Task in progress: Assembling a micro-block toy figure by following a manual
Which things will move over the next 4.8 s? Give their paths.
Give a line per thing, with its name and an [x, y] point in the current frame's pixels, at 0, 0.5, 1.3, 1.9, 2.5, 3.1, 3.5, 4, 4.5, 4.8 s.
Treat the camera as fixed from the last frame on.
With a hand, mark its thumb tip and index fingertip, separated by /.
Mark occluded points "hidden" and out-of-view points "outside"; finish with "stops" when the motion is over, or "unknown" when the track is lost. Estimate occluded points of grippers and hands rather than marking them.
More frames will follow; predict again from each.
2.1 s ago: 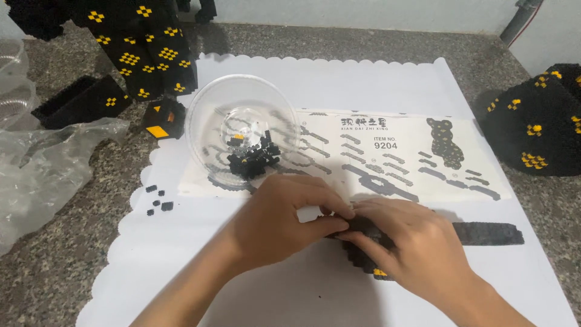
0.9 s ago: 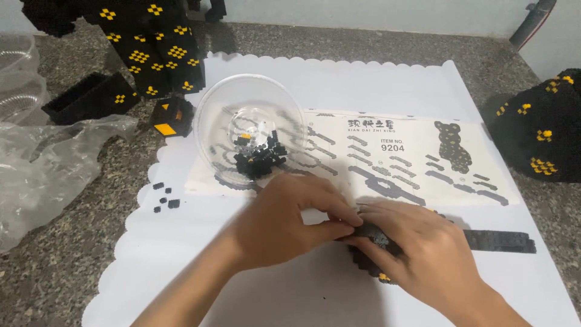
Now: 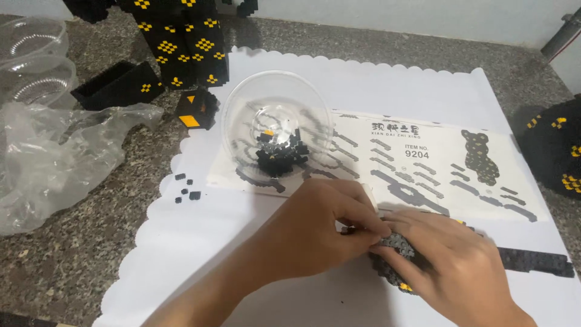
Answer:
black and yellow flat block assembly: [445, 254] [445, 254] [444, 254] [433, 249] [433, 248] [434, 247] [435, 247] [435, 247] [439, 248] [441, 248]
small white plastic hammer: hidden hidden hidden hidden hidden hidden [354, 197] [381, 195] [386, 197] [370, 207]
left hand: [377, 235]/[387, 236] [371, 233]/[389, 237] [379, 229]/[386, 228] [381, 219]/[389, 213] [383, 212]/[390, 214] [381, 214]/[392, 213] [365, 206]/[353, 211] [367, 201]/[354, 218] [371, 210]/[393, 202] [352, 220]/[374, 203]
right hand: [382, 247]/[387, 223] [378, 248]/[385, 224] [376, 247]/[382, 217] [374, 240]/[384, 213] [374, 239]/[385, 212] [375, 240]/[385, 212] [374, 239]/[382, 223] [375, 240]/[383, 216] [382, 237]/[374, 216] [382, 240]/[377, 218]

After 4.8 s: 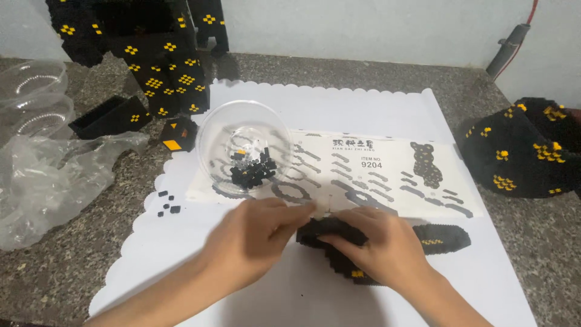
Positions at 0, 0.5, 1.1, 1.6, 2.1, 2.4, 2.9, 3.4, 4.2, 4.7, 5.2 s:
clear plastic bowl of micro-blocks: [246, 149] [246, 149] [246, 149] [246, 149] [246, 141] [240, 138] [250, 144] [275, 154] [265, 143] [257, 139] [264, 141]
small white plastic hammer: [314, 210] [328, 202] [319, 206] [317, 173] [312, 197] [298, 197] stops
left hand: [297, 220]/[318, 206] [320, 215]/[337, 212] [305, 219]/[325, 221] [318, 175]/[307, 185] [320, 197]/[324, 194] [311, 217]/[306, 226] [273, 169]/[260, 186] [265, 192]/[271, 188] [272, 182]/[267, 190] [271, 178]/[267, 163] [255, 177]/[270, 170]
right hand: [329, 239]/[327, 221] [325, 239]/[344, 239] [334, 240]/[333, 227] [327, 241]/[336, 229] [329, 239]/[334, 217] [331, 240]/[336, 221] stops

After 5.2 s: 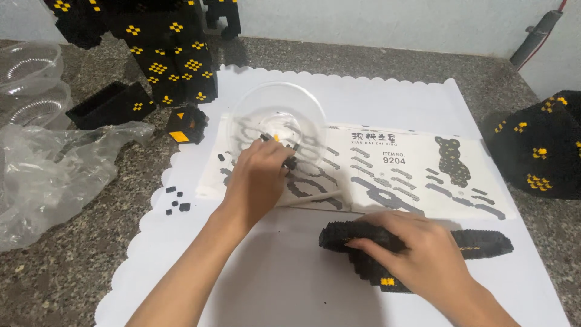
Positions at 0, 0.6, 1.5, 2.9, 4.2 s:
clear plastic bowl of micro-blocks: [278, 133] [281, 134] [286, 138] [292, 139] [283, 137]
left hand: [271, 173]/[287, 165] [275, 174]/[285, 149] [279, 177]/[279, 145] [291, 167]/[290, 180] [342, 231]/[348, 221]

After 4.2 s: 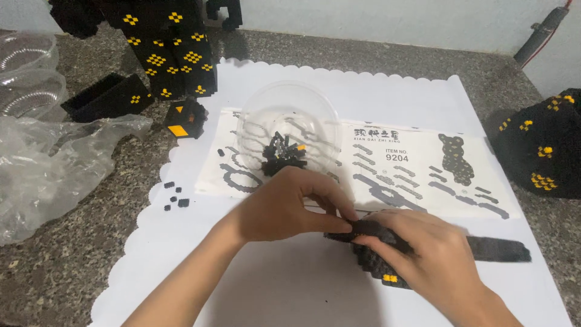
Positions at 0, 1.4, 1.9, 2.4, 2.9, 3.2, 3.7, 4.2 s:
black and yellow flat block assembly: [418, 248] [414, 249] [409, 249] [405, 249] [409, 246] stops
left hand: [347, 228]/[353, 219] [346, 222]/[346, 221] [345, 223]/[345, 224] [343, 225]/[342, 228] [346, 219]/[346, 219] [349, 211]/[342, 218] [346, 214]/[345, 222] [348, 214]/[354, 216]

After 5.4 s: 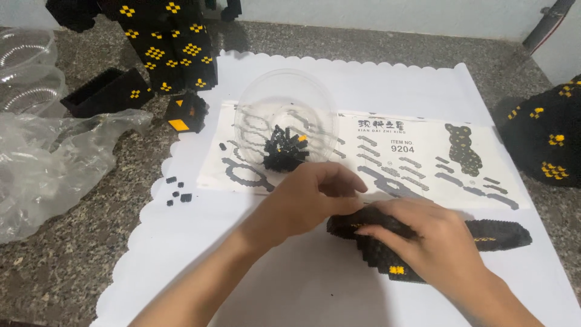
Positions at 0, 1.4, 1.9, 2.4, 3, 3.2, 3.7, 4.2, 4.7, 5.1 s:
small white plastic hammer: hidden [342, 189] [360, 179] [357, 190] [366, 190] [365, 182] [366, 200] [365, 189] [349, 191] [352, 198]
left hand: [360, 202]/[362, 197] [320, 199]/[349, 184] [350, 184]/[344, 194] [352, 198]/[347, 204] [358, 199]/[359, 200] [358, 191]/[362, 195] [363, 211]/[362, 216] [360, 199]/[353, 209] [339, 180]/[348, 181] [340, 197]/[347, 189]
right hand: [365, 232]/[366, 213] [370, 224]/[360, 190] [371, 224]/[368, 174] [369, 225]/[367, 178] [368, 227]/[368, 176] [368, 224]/[368, 175] [369, 228]/[365, 176] [367, 235]/[363, 183] [365, 248]/[367, 209] [364, 237]/[366, 208]

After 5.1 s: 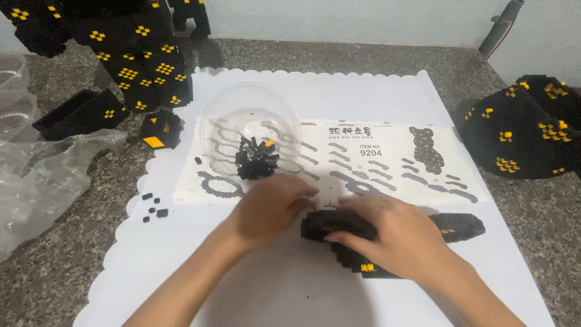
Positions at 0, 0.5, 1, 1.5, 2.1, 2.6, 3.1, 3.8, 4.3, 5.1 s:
tiny black brick: hidden hidden hidden hidden hidden hidden hidden [300, 157] [339, 189] hidden
left hand: [309, 201]/[317, 193] [314, 213]/[321, 214] [316, 215]/[315, 216] [324, 213]/[334, 212] [332, 210]/[318, 230] [249, 147]/[257, 144] [261, 156]/[261, 160] [289, 158]/[298, 155] [334, 195]/[338, 185] [339, 250]/[343, 190]
right hand: [332, 237]/[335, 209] [332, 235]/[336, 206] [331, 235]/[334, 206] [331, 235]/[330, 206] [330, 236]/[331, 208] [332, 234]/[334, 207] [332, 236]/[334, 208] [332, 237]/[335, 205] [342, 221]/[346, 198] [347, 222]/[342, 205]

